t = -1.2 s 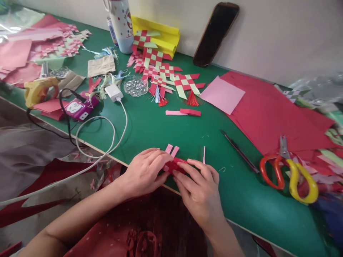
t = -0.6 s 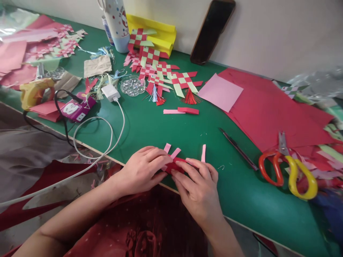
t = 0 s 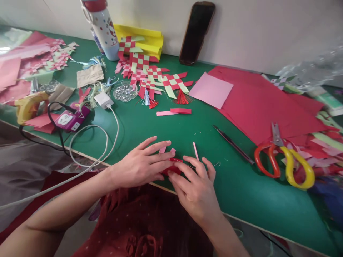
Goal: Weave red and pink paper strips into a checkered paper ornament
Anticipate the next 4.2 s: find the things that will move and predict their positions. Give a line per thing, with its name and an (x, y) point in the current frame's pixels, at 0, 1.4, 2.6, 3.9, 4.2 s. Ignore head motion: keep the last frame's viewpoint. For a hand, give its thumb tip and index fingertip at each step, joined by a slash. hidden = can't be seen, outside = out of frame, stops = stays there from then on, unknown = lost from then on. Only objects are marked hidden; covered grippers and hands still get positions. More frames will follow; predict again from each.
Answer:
red and pink paper weave: (171, 165) (165, 162) stops
left hand: (163, 175)/(173, 163) (154, 177)/(162, 171) (151, 198)/(161, 171) (151, 194)/(160, 171) (151, 193)/(160, 171)
right hand: (171, 175)/(166, 173) (173, 172)/(169, 167) (167, 161)/(164, 157) (168, 163)/(172, 158) (167, 162)/(169, 157)

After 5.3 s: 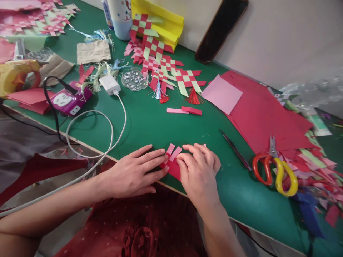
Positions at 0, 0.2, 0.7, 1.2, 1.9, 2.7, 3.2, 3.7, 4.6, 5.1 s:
folded pink paper strip: (205, 146) (205, 146) (205, 146) (205, 146) (205, 146) (205, 146) (205, 146) (205, 146) (205, 146) (209, 170)
left hand: (157, 189)/(167, 170) (159, 188)/(167, 171) (159, 183)/(167, 170) (160, 182)/(166, 170) (159, 183)/(167, 171) (159, 183)/(167, 171) (159, 182)/(167, 172) (159, 183)/(167, 172) (161, 187)/(168, 173) (160, 186)/(169, 172)
right hand: (180, 157)/(178, 160) (180, 158)/(178, 160) (181, 159)/(178, 156) (169, 157)/(172, 154) (180, 155)/(180, 151) (183, 152)/(184, 146) (177, 165)/(178, 160) (180, 165)/(178, 162) (211, 174)/(210, 167) (208, 172)/(205, 171)

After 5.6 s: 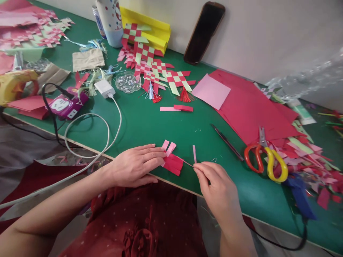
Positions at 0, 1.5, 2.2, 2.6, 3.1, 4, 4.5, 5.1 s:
folded pink paper strip: (195, 163) (176, 172) (173, 170) (175, 177) (176, 169) (173, 171) (170, 170) (169, 169)
right hand: (197, 169)/(193, 166) (184, 180)/(177, 178) (182, 178)/(176, 179) (184, 177)/(178, 176) (182, 172)/(178, 168) (180, 179)/(175, 177) (177, 175)/(173, 174) (174, 173)/(171, 172)

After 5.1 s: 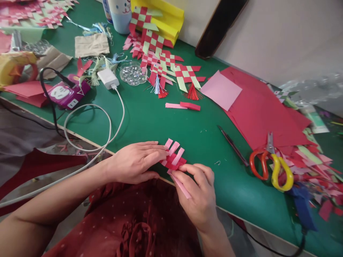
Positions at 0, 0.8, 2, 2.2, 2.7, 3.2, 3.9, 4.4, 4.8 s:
folded pink paper strip: (172, 171) (178, 171) (202, 171) (202, 171) (202, 171) (202, 171) (194, 172) (197, 173) (199, 174)
left hand: (160, 177)/(169, 158) (166, 176)/(169, 163) (171, 163)/(170, 164) (171, 163)/(170, 164) (171, 168)/(172, 163) (171, 163)/(172, 163) stops
right hand: (176, 174)/(173, 173) (183, 175)/(180, 174) (182, 185)/(181, 177) (181, 179)/(179, 172) (177, 172)/(175, 170) (206, 181)/(219, 173) (197, 182)/(195, 180) (203, 181)/(201, 180) (205, 185)/(206, 184)

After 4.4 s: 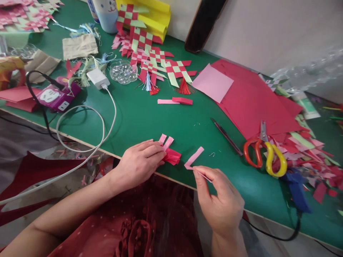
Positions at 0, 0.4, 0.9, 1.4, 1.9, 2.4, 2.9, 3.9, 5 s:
folded pink paper strip: (189, 164) (191, 165) (174, 152) (176, 160) (174, 154) (174, 155) (169, 161) (165, 162) (166, 157)
right hand: (197, 172)/(195, 171) (198, 176)/(198, 174) (180, 158)/(176, 157) (183, 168)/(177, 167) (175, 166)/(171, 168) (176, 165)/(172, 166) (172, 169)/(167, 169) (172, 162)/(166, 164) (174, 164)/(181, 151)

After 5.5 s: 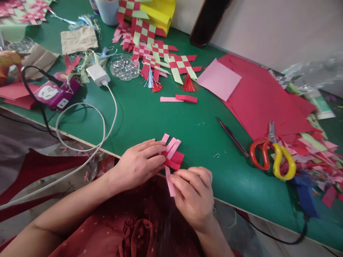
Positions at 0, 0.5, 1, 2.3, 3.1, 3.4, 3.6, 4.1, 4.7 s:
folded pink paper strip: (169, 173) (169, 172) (170, 169) (172, 152) (173, 151) (172, 161) (170, 164) (166, 161) (170, 166)
left hand: (163, 163)/(165, 162) (164, 164)/(165, 162) (166, 164)/(168, 156) (165, 163)/(168, 157) (167, 160)/(167, 158) (166, 159)/(170, 152) (166, 160)/(169, 158) stops
right hand: (173, 177)/(170, 178) (175, 179)/(170, 178) (174, 172)/(171, 172) (173, 156)/(172, 159) (175, 152)/(174, 155) (174, 162)/(172, 162) (172, 167)/(172, 162) (180, 145)/(180, 146) (177, 169)/(175, 170)

